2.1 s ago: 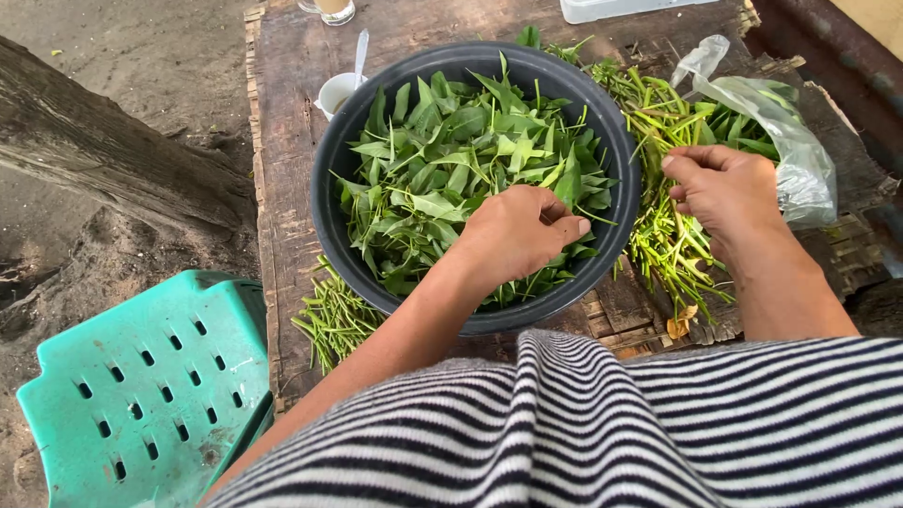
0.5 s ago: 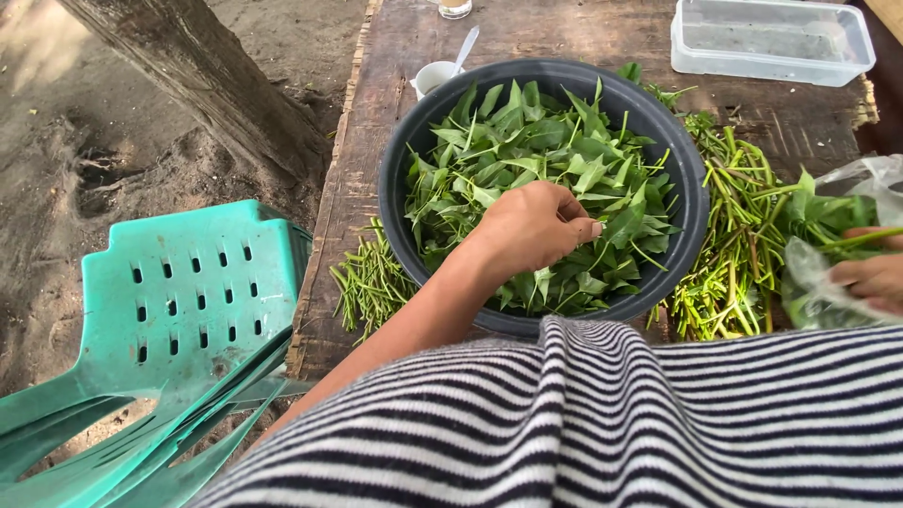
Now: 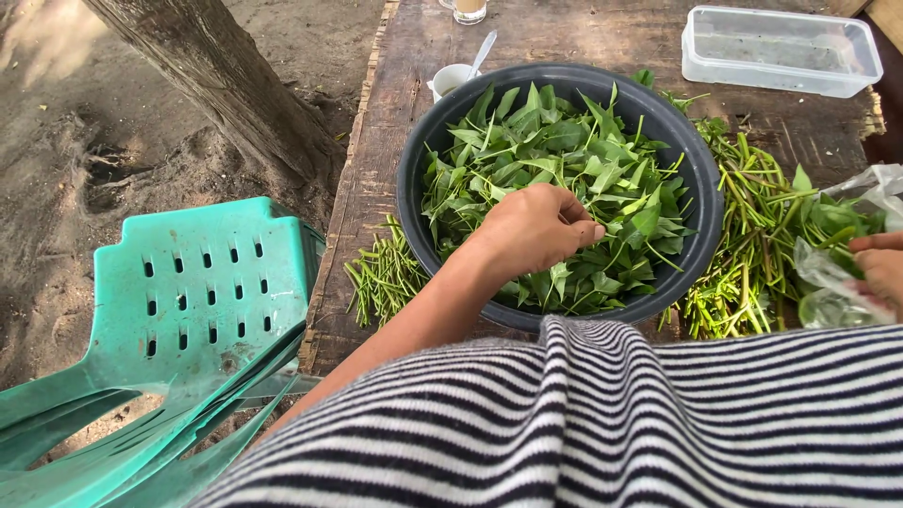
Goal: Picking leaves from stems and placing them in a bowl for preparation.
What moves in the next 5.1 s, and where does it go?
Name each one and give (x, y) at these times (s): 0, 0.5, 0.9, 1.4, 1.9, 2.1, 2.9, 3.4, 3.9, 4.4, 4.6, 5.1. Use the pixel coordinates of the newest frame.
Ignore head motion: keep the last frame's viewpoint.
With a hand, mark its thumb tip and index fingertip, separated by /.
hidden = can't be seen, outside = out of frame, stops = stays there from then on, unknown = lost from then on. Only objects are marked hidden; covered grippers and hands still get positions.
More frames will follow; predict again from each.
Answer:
clear plastic bag of greens: (849, 261) (850, 246) (854, 199) stops
olive-green leafy stem: (847, 233) (800, 214) (744, 191) (622, 141) (569, 137) (560, 132) (555, 77) (569, 76) (543, 76) (542, 73) (549, 77) (582, 79)
left hand: (600, 233)/(581, 229) (600, 228)/(581, 220) (591, 206)/(577, 202) (617, 128)/(603, 103) (579, 119)/(568, 118) (567, 116)/(561, 120) (560, 32)/(564, 40) (580, 38)/(581, 50) (552, 36)/(552, 46) (550, 29)/(544, 40) (556, 30)/(548, 41) (592, 66)/(585, 71)

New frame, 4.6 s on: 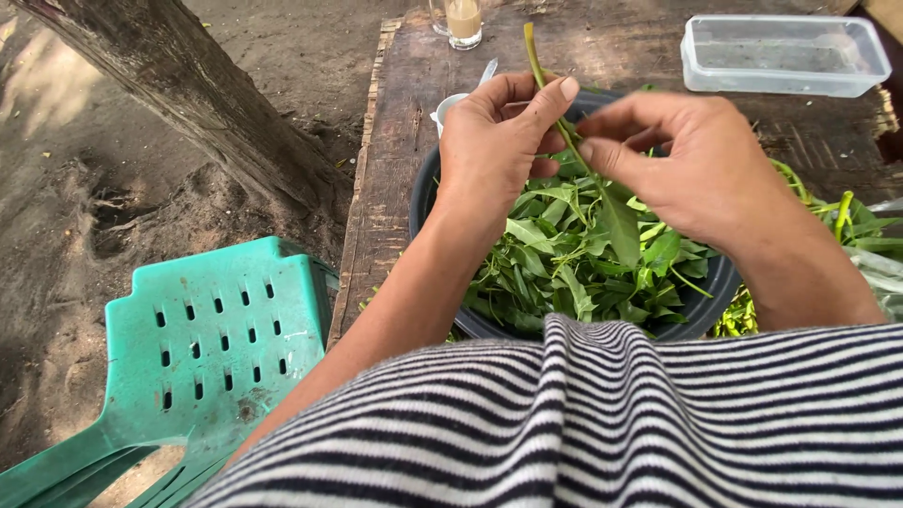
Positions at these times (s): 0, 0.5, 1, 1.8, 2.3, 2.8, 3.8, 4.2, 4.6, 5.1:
olive-green leafy stem: (563, 127) (597, 127) (597, 117) (579, 124) (593, 121) (608, 127) (580, 109) (582, 102) stops
left hand: (569, 84)/(560, 90) (608, 116)/(598, 118) (603, 111)/(593, 141) (581, 101)/(566, 106) (609, 125)/(599, 120) (622, 134)/(611, 123) (603, 104)/(582, 100) (612, 96)/(587, 103) (616, 88)/(590, 111) (624, 94)/(606, 114)
right hand: (589, 153)/(588, 138) (610, 145)/(602, 142) (615, 131)/(622, 134) (612, 153)/(609, 158) (640, 138)/(632, 151) (657, 122)/(638, 148) (613, 152)/(610, 149) (607, 136)/(613, 133) (627, 118)/(629, 120) (645, 112)/(640, 115)

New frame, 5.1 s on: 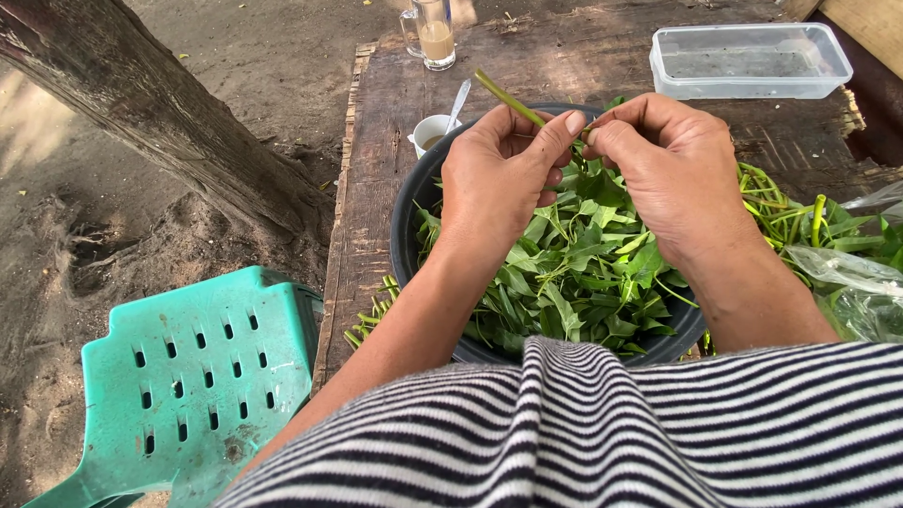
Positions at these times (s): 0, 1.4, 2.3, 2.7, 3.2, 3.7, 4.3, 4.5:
olive-green leafy stem: (545, 127) (510, 113) (500, 136) (502, 159) (481, 166) (528, 187) (731, 195) hidden
left hand: (575, 116)/(562, 134) (527, 113)/(530, 106) (524, 142)/(531, 134) (523, 168)/(530, 158) (498, 178)/(505, 165) (549, 210)/(557, 190) (646, 263)/(658, 241) (679, 253)/(679, 242)
right hand: (600, 130)/(596, 133) (616, 138)/(611, 102) (565, 160)/(570, 140) (565, 175)/(564, 164) (556, 188)/(555, 168) (587, 204)/(584, 205) (772, 239)/(766, 248) (764, 257)/(760, 266)

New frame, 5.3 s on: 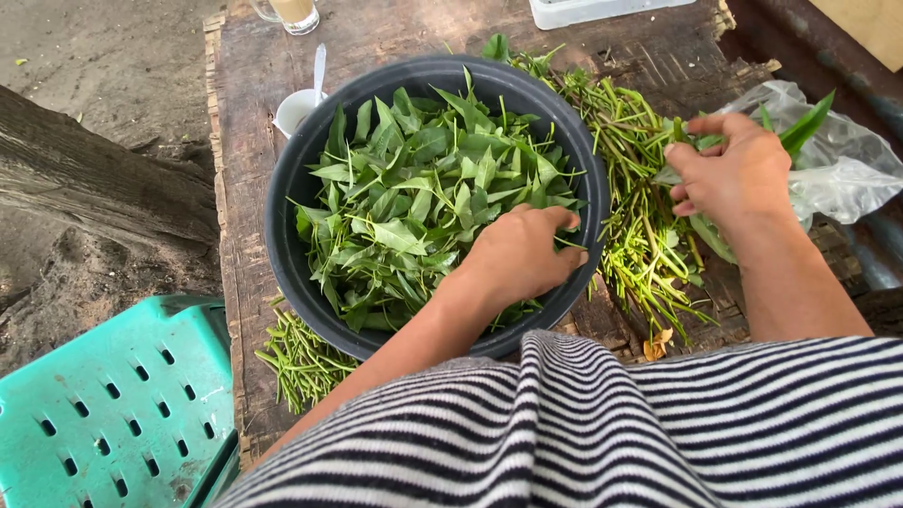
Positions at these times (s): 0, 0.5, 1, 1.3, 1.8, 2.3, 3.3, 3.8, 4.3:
bright green leafy stem: (679, 133) (737, 78) outside (604, 41) (485, 95) (396, 172) (373, 174) (357, 150) (359, 127)
left hand: (583, 261)/(573, 222) (594, 266)/(613, 248) (594, 296)/(615, 281) (542, 265)/(545, 257) (403, 166)/(406, 151) (376, 151)/(382, 138) (340, 172)/(349, 160) (316, 123)/(334, 111) (327, 93)/(345, 87)
right hand: (676, 149)/(691, 131) (781, 35)/(779, 34) outside outside outside/(528, 23) (384, 104)/(399, 120) (406, 110)/(403, 121) (376, 138)/(374, 141) (370, 99)/(363, 104)

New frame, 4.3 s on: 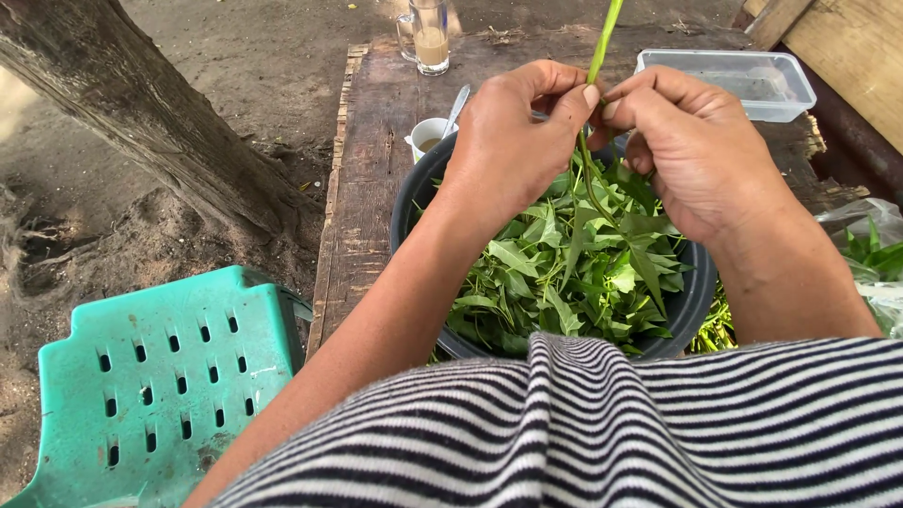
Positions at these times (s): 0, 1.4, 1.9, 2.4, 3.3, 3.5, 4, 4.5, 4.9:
bright green leafy stem: (584, 127) (563, 117) (563, 111) (568, 119) (575, 123) (562, 128) (555, 129) (541, 148) (546, 154)
left hand: (590, 90)/(590, 92) (570, 65)/(558, 63) (583, 77)/(560, 92) (593, 101)/(576, 123) (602, 100)/(584, 122) (584, 104)/(574, 114) (574, 115)/(565, 113) (552, 153)/(555, 138) (556, 150)/(549, 139)
right hand: (614, 104)/(607, 107) (564, 150)/(572, 147) (583, 131)/(571, 138) (600, 120)/(588, 147) (621, 107)/(605, 120) (606, 126)/(588, 147) (578, 167)/(570, 175) (569, 192)/(566, 193) (571, 194)/(572, 196)

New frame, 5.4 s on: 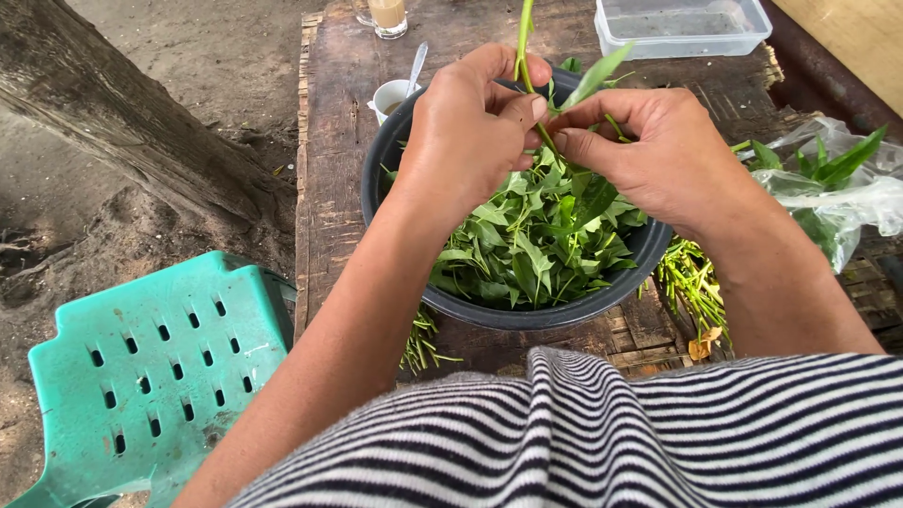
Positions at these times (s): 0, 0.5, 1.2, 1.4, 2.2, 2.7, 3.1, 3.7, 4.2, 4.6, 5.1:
bright green leafy stem: (538, 116) (540, 98) (536, 58) (541, 39) (504, 46) (480, 27) (490, 27) (500, 30) (496, 24) (486, 15) (497, 23)
left hand: (536, 100)/(541, 81) (541, 72)/(540, 64) (552, 61)/(553, 61) (557, 44)/(561, 45) (509, 21)/(511, 23) (498, 41)/(498, 41) (518, 13)/(509, 22) (522, 33)/(516, 28) (520, 21)/(517, 16) (509, 10)/(514, 11) (517, 21)/(516, 17)
right hand: (560, 139)/(557, 137) (580, 84)/(580, 75) (566, 73)/(561, 65) (575, 55)/(567, 50) (608, 15)/(602, 23) (545, 93)/(534, 76) (533, 71)/(520, 75) (543, 72)/(536, 72) (557, 56)/(550, 57) (588, 35)/(584, 40) (551, 67)/(530, 83)

